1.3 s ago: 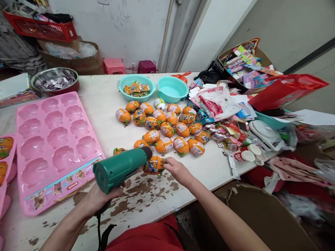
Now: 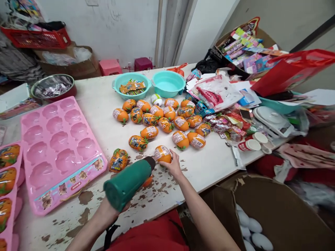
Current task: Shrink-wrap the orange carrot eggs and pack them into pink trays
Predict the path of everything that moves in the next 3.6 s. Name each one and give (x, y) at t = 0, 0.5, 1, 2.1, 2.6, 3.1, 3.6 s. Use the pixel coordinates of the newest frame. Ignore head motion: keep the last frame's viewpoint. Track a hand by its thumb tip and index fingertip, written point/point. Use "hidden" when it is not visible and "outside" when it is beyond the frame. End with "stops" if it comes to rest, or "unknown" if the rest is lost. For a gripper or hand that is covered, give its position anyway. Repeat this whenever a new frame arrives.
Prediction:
green heat gun: hidden hidden (137, 166) hidden (170, 145) (147, 150) (145, 152)
orange carrot egg: (163, 154) (164, 150) (166, 145) hidden (173, 138) stops
orange carrot egg: (181, 139) (181, 139) (181, 139) (181, 139) (180, 140) (181, 143) (178, 146)
right hand: (161, 162)/(170, 151) (163, 159)/(169, 150) (169, 152)/(170, 151) unknown

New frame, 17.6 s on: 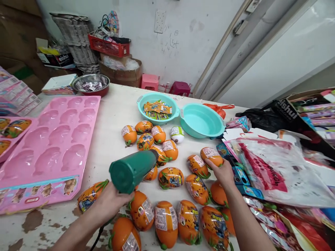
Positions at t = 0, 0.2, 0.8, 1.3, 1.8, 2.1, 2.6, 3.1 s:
green heat gun: (132, 171) (127, 167) (110, 198) (103, 192) (101, 150) (80, 168) (71, 167) (51, 172)
orange carrot egg: (211, 156) (214, 163) stops
orange carrot egg: (198, 165) (191, 163) (163, 151) (159, 159) (140, 171) stops
orange carrot egg: (146, 142) (146, 142) (146, 142) (146, 142) (145, 142) (143, 146) (136, 156) (134, 156)
left hand: (132, 193)/(127, 193) (128, 188)/(124, 189) (112, 220)/(106, 223) (98, 215)/(101, 213) (105, 170)/(107, 165) (86, 193)/(84, 198) (74, 190)/(79, 185) (62, 183)/(62, 186)
right hand: (206, 158)/(219, 157) (185, 161)/(187, 151) (166, 160)/(167, 158) (170, 160)/(169, 155) (146, 148)/(150, 144) (146, 153)/(148, 152) (145, 152)/(142, 148) (121, 137)/(128, 130)

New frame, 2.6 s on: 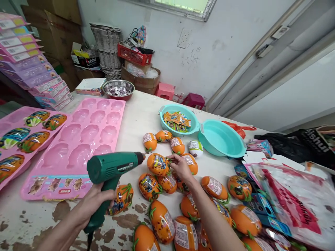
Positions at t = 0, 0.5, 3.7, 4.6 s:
green heat gun: (113, 169) (96, 171) (130, 163) (132, 168)
orange carrot egg: (163, 136) (163, 136) (167, 145) (174, 152)
left hand: (117, 192)/(118, 188) (106, 183)/(103, 186) (135, 180)/(133, 177) (141, 188)/(137, 188)
right hand: (170, 163)/(167, 159) (145, 143)/(150, 137) (173, 145)/(171, 145) (199, 165)/(201, 163)

